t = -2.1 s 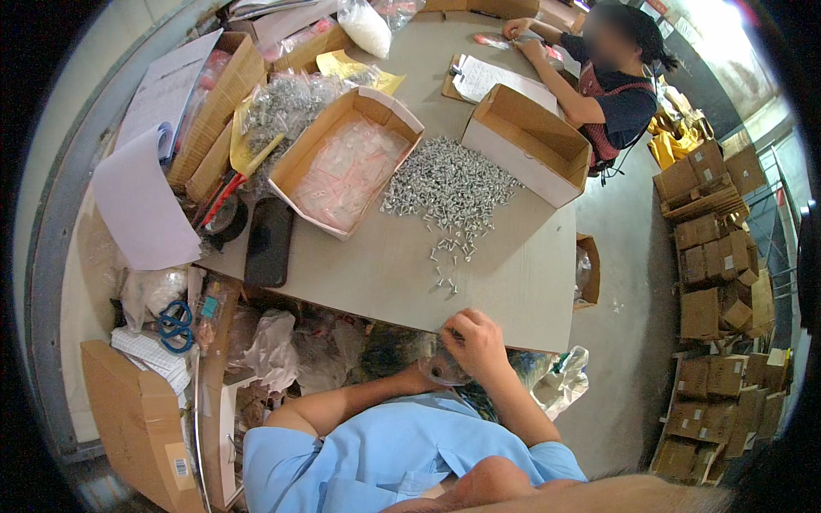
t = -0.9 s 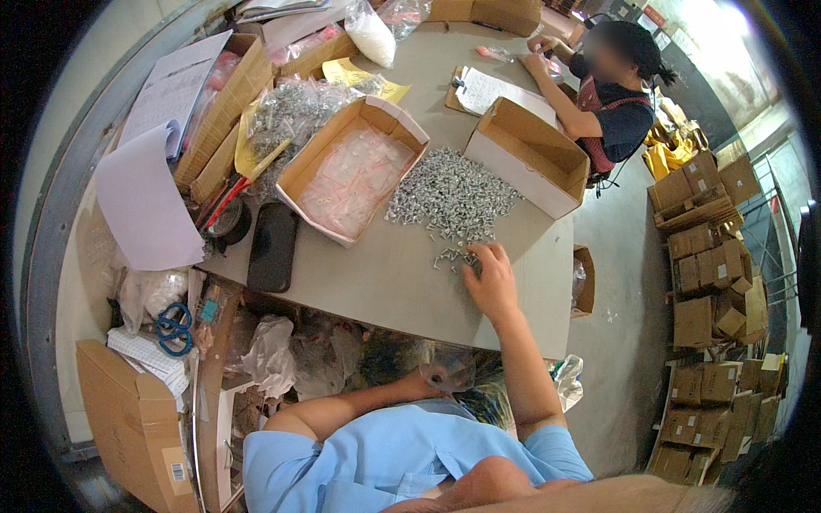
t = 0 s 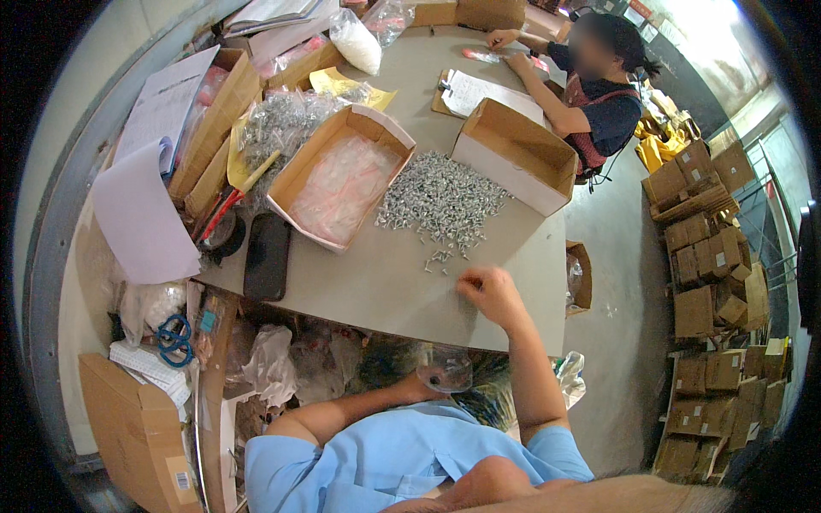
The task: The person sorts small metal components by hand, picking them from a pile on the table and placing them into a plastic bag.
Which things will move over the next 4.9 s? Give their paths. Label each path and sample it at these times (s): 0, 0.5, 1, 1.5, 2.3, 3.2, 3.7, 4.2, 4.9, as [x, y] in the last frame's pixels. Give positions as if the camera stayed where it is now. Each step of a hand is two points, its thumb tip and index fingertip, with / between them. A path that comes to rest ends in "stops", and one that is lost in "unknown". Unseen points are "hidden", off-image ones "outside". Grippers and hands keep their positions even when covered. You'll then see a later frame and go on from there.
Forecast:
small clear plastic bag: [432, 383] [430, 382] [423, 380] [408, 378] [439, 365] [297, 125] hidden hidden hidden
small clear plastic bag: hidden hidden hidden hidden hidden hidden hidden [345, 179] [357, 167]
left hand: [447, 398]/[441, 387] [447, 397]/[442, 385] [444, 389]/[440, 377] [423, 392]/[419, 379] [435, 357]/[436, 344] [315, 128]/[314, 136] [339, 189]/[335, 187] [345, 188]/[343, 177] [359, 166]/[354, 165]
right hand: [464, 289]/[463, 282] [464, 277]/[470, 272] [457, 336]/[460, 332] [452, 338]/[454, 334] [448, 363]/[455, 357] [476, 300]/[480, 291] [423, 249]/[441, 214] [433, 322]/[455, 275] [432, 315]/[459, 269]

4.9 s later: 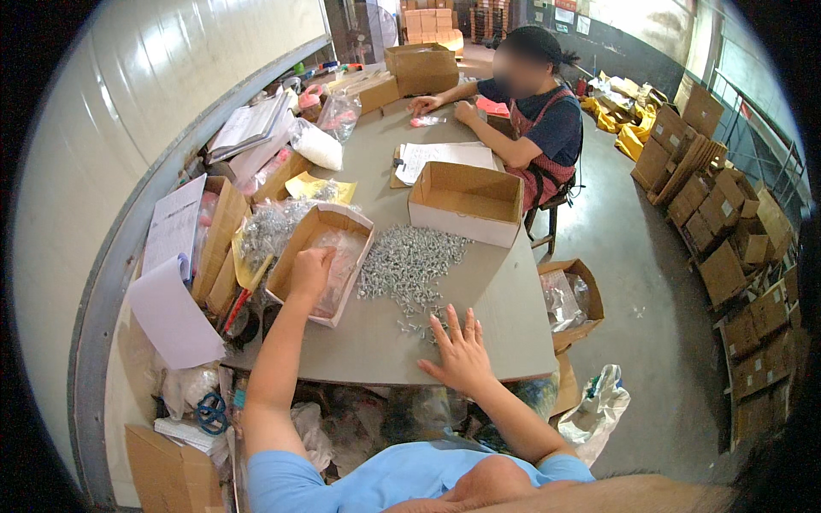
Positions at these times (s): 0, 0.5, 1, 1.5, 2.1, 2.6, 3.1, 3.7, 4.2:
small clear plastic bag: [333, 254] [335, 271] [387, 411] [450, 428] [451, 425] stops
left hand: [335, 252]/[332, 253] [338, 277]/[331, 281] [385, 418]/[380, 417] [456, 436]/[455, 423] [465, 434]/[462, 421] stops
right hand: [424, 362]/[437, 317] [420, 367]/[422, 323] [458, 362]/[454, 323] [449, 356]/[448, 343] [443, 357]/[443, 346] [449, 380]/[443, 366] [433, 371]/[433, 362] [431, 331]/[437, 317] [442, 383]/[442, 372]

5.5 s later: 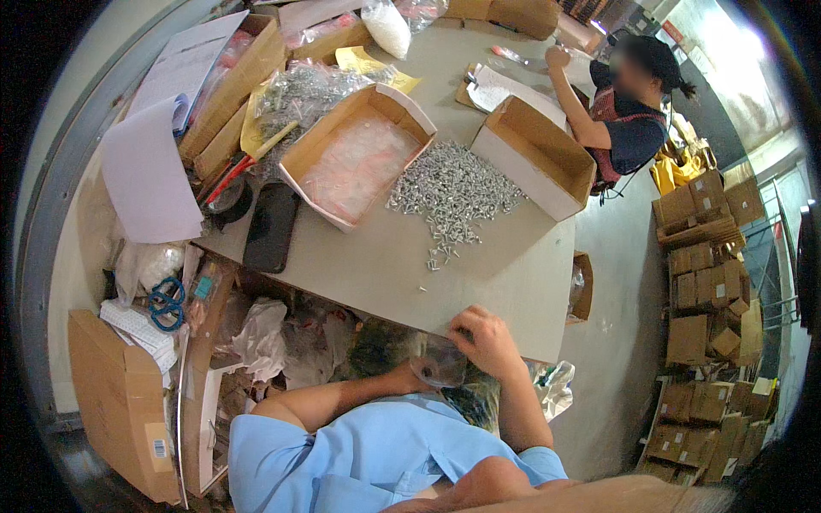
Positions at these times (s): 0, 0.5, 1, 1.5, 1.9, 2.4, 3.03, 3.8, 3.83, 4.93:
small clear plastic bag: [428, 373] [417, 368] [394, 356] [429, 348] [434, 348] [326, 86] hidden hidden hidden hidden
small clear plastic bag: hidden hidden hidden hidden hidden hidden hidden [351, 141] [351, 140] [392, 366]
left hand: [437, 390]/[437, 376] [436, 379]/[430, 370] [392, 389]/[404, 357] [427, 338]/[426, 331] [438, 333]/[431, 330] [343, 94]/[341, 91] [370, 162]/[362, 162] [353, 143]/[346, 138] [352, 141]/[346, 136] [392, 365]/[390, 366]
right hand: [455, 333]/[456, 327] [459, 336]/[460, 330] [407, 377]/[403, 364] [439, 350]/[446, 341] [442, 346]/[447, 338] [461, 264]/[475, 238] [419, 305]/[440, 259] [426, 314]/[453, 266] [426, 314]/[454, 266] [466, 325]/[477, 294]

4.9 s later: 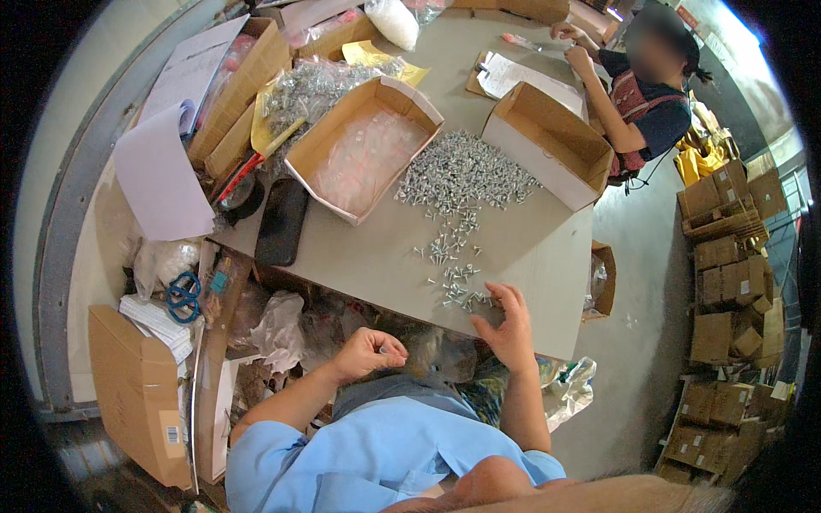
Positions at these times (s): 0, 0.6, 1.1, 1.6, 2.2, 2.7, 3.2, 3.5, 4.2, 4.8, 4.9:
small clear plastic bag: [402, 359] [438, 370] stops
left hand: [402, 358]/[400, 359] [447, 387]/[447, 371] [451, 386]/[453, 371] [451, 389]/[453, 372] [450, 390]/[453, 372] [452, 386]/[452, 373] [451, 388]/[457, 371] [451, 387]/[453, 372] stops
right hand: [477, 319]/[488, 287] [489, 307]/[492, 299] [472, 310]/[476, 293] [462, 342]/[463, 334] [458, 303]/[454, 291] [460, 330]/[460, 319] [452, 292]/[453, 283] [466, 301]/[469, 295] [477, 282]/[481, 274] [470, 347]/[472, 341] [471, 344]/[473, 338]

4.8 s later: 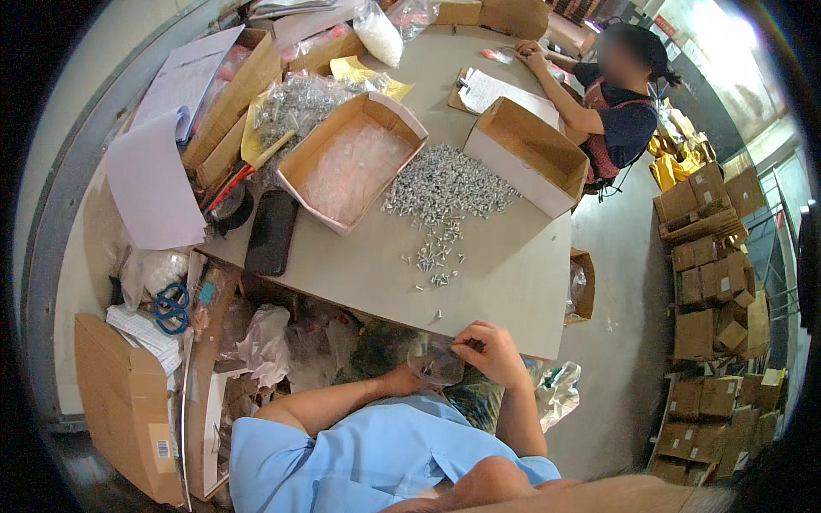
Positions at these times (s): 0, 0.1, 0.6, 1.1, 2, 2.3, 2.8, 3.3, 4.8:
small clear plastic bag: [425, 373] [423, 373] [395, 367] [425, 361] [383, 227] hidden hidden hidden hidden
small clear plastic bag: hidden hidden hidden hidden hidden hidden [348, 202] [364, 287] [427, 374]
left hand: [441, 387]/[437, 375] [441, 386]/[438, 374] [400, 391]/[406, 367] [420, 354]/[418, 343] [365, 217]/[361, 214] [369, 199]/[354, 191] [357, 205]/[351, 198] [374, 273]/[361, 284] [439, 392]/[439, 375]
right hand: [457, 349]/[460, 343] [458, 346]/[460, 341] [419, 378]/[411, 367] [435, 363]/[441, 355] [461, 335]/[467, 333] [462, 335]/[468, 334] [461, 322]/[464, 317] [454, 283]/[445, 273] [451, 281]/[450, 270]

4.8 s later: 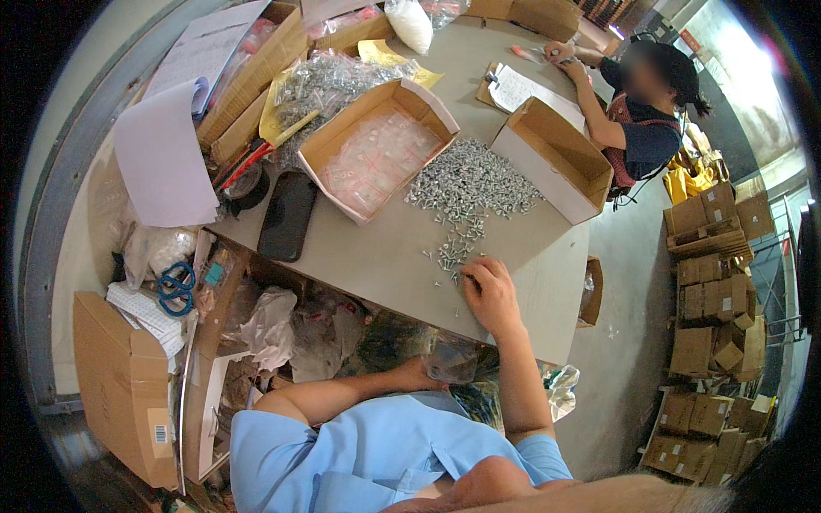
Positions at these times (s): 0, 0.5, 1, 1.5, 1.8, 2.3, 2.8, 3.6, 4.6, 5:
bunch of small silver screws: hidden hidden hidden hidden hidden hidden hidden [451, 260] [449, 266] [460, 279]
right hand: [470, 282]/[470, 270] [464, 316]/[466, 307] [437, 296]/[445, 290] [478, 266]/[483, 250] [471, 260]/[475, 250] [476, 257]/[481, 249] [470, 282]/[468, 267] [462, 264]/[465, 249] [447, 273]/[451, 259] [457, 282]/[461, 271]

